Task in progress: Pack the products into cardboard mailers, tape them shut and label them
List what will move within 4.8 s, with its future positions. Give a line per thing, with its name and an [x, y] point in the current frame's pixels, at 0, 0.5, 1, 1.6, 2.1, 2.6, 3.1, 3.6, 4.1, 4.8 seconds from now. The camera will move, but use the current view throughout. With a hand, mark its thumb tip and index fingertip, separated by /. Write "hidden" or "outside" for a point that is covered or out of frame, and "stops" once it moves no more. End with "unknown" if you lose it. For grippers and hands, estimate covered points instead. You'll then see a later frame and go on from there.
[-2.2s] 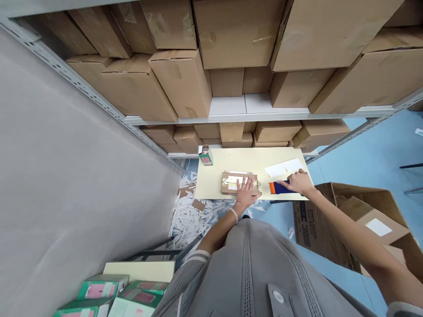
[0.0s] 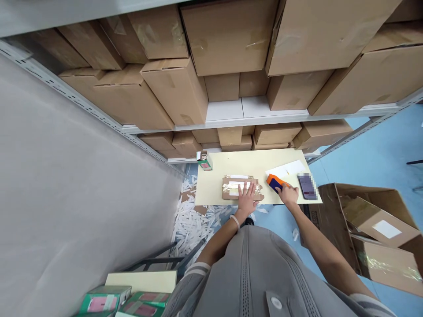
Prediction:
brown cardboard mailer box: [239, 188] [239, 188] [239, 188] [241, 189] [241, 188] [243, 183] [243, 175] [244, 183] [246, 186] [244, 187]
orange and blue tape dispenser: [278, 185] [279, 192] stops
right hand: [277, 187]/[282, 188] [279, 196]/[279, 196] [257, 183]/[257, 184] [257, 182]/[252, 186] [255, 181]/[252, 186] [268, 176]/[258, 177] [273, 174]/[264, 174] [270, 187]/[262, 186] [274, 182]/[272, 180] [251, 192]/[247, 189]

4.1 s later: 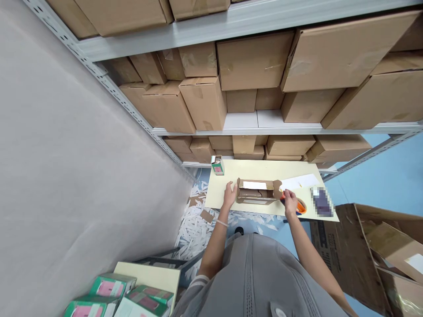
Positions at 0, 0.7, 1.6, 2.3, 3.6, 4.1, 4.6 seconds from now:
brown cardboard mailer box: [256, 191] [255, 193] [255, 191] [255, 194] [247, 192] [218, 203] [170, 316]
left hand: [236, 185]/[235, 182] [250, 198]/[251, 194] [245, 210]/[243, 180] [249, 206]/[237, 182] [240, 206]/[226, 184] [216, 227]/[191, 214] outside
right hand: [286, 190]/[283, 189] [261, 197]/[257, 195] [260, 199]/[264, 179] [263, 203]/[277, 185] [258, 200]/[267, 179] [231, 208]/[230, 181] [186, 305]/[163, 270]

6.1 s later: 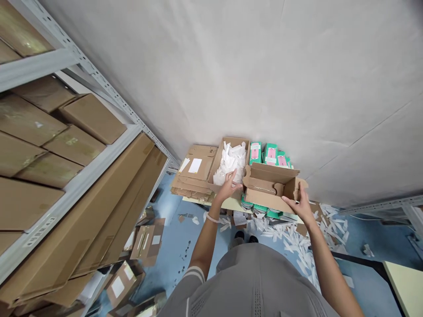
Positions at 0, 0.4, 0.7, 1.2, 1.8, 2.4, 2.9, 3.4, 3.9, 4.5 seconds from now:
brown cardboard mailer box: [270, 187] [271, 186] [271, 187] [270, 187] [270, 187] [272, 187] [271, 187] [270, 188] [273, 197] [361, 256]
bunch of white paper-wrapped sticks: hidden hidden hidden [224, 167] [256, 166] [268, 179] [266, 187] [266, 188] [270, 192] [356, 248]
left hand: [242, 184]/[237, 169] [234, 173]/[227, 165] [234, 179]/[229, 174] [224, 171]/[225, 170] [246, 170]/[247, 168] [266, 193]/[267, 171] [260, 193]/[250, 174] [260, 196]/[256, 176] [258, 198]/[260, 179] [338, 249]/[343, 223]
right hand: [284, 197]/[301, 182] [283, 197]/[300, 183] [283, 198]/[300, 184] [283, 198]/[300, 184] [283, 197]/[300, 183] [283, 197]/[300, 183] [283, 197]/[299, 183] [284, 199]/[300, 186] [288, 210]/[309, 200] [402, 294]/outside

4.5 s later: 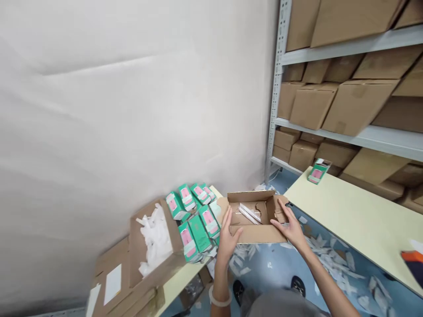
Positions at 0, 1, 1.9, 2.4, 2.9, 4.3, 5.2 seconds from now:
brown cardboard mailer box: [253, 217] [419, 213] [381, 199] [382, 196] [389, 191] stops
green and pink product box: [319, 172] [319, 172] [319, 172] [319, 172] [319, 172] [322, 163] [383, 197]
bunch of white paper-wrapped sticks: [249, 214] [385, 213] [366, 204] [367, 204] [368, 204] [368, 204] hidden
left hand: [241, 227]/[231, 208] [374, 212]/[381, 194] [351, 206]/[350, 189] [358, 203]/[344, 186] [340, 171]/[326, 159] [321, 156]/[313, 147] [368, 181]/[359, 175]
right hand: [272, 218]/[279, 199] outside [389, 219]/outside [388, 214]/[417, 217] [388, 216]/[417, 218] [385, 212]/[418, 215] outside/[420, 204]

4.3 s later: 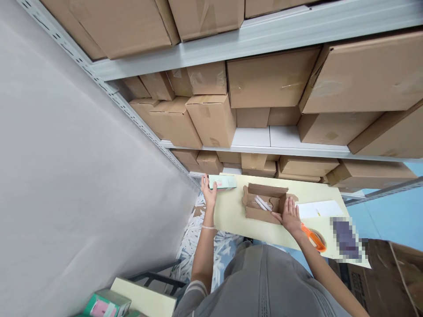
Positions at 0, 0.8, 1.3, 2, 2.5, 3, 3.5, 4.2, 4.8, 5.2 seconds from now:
green and pink product box: [221, 181] [269, 196] [268, 197] [268, 200] [267, 196] stops
left hand: [214, 182]/[205, 173] [254, 192]/[248, 183] [253, 194]/[254, 191] [253, 195]/[250, 185] [246, 195]/[244, 182] [251, 196]/[249, 188] [261, 205]/[257, 195] [254, 202]/[253, 191] [252, 195]/[245, 179] [252, 194]/[252, 179]
right hand: [273, 209]/[288, 198] [286, 199]/[285, 192] [283, 200]/[282, 195] [281, 201]/[282, 192] [292, 202]/[296, 193] [281, 204]/[286, 194] [272, 207]/[273, 200] [283, 207]/[291, 193] [286, 204]/[290, 191] [287, 202]/[287, 183]

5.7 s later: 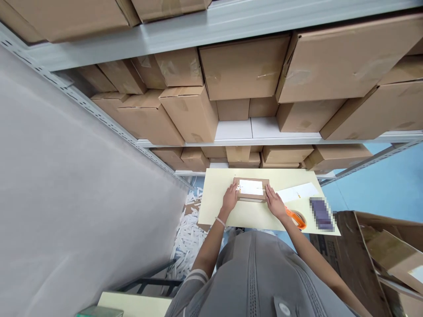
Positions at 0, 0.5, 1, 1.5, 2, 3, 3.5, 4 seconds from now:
orange and blue tape dispenser: [295, 219] [295, 219] [295, 219] [291, 215] [292, 216] [254, 202] stops
left hand: [237, 192]/[239, 184] [237, 193]/[237, 185] [241, 202]/[238, 192] [248, 204]/[244, 193] [248, 204]/[244, 192] [241, 187]/[250, 190] [250, 195]/[248, 194] [249, 194]/[246, 195]
right hand: [267, 197]/[265, 186] [266, 198]/[267, 187] [268, 205]/[269, 194] [286, 214]/[289, 210] [289, 224]/[290, 221] [264, 193]/[274, 199] [262, 193]/[274, 200] [261, 190]/[272, 195]

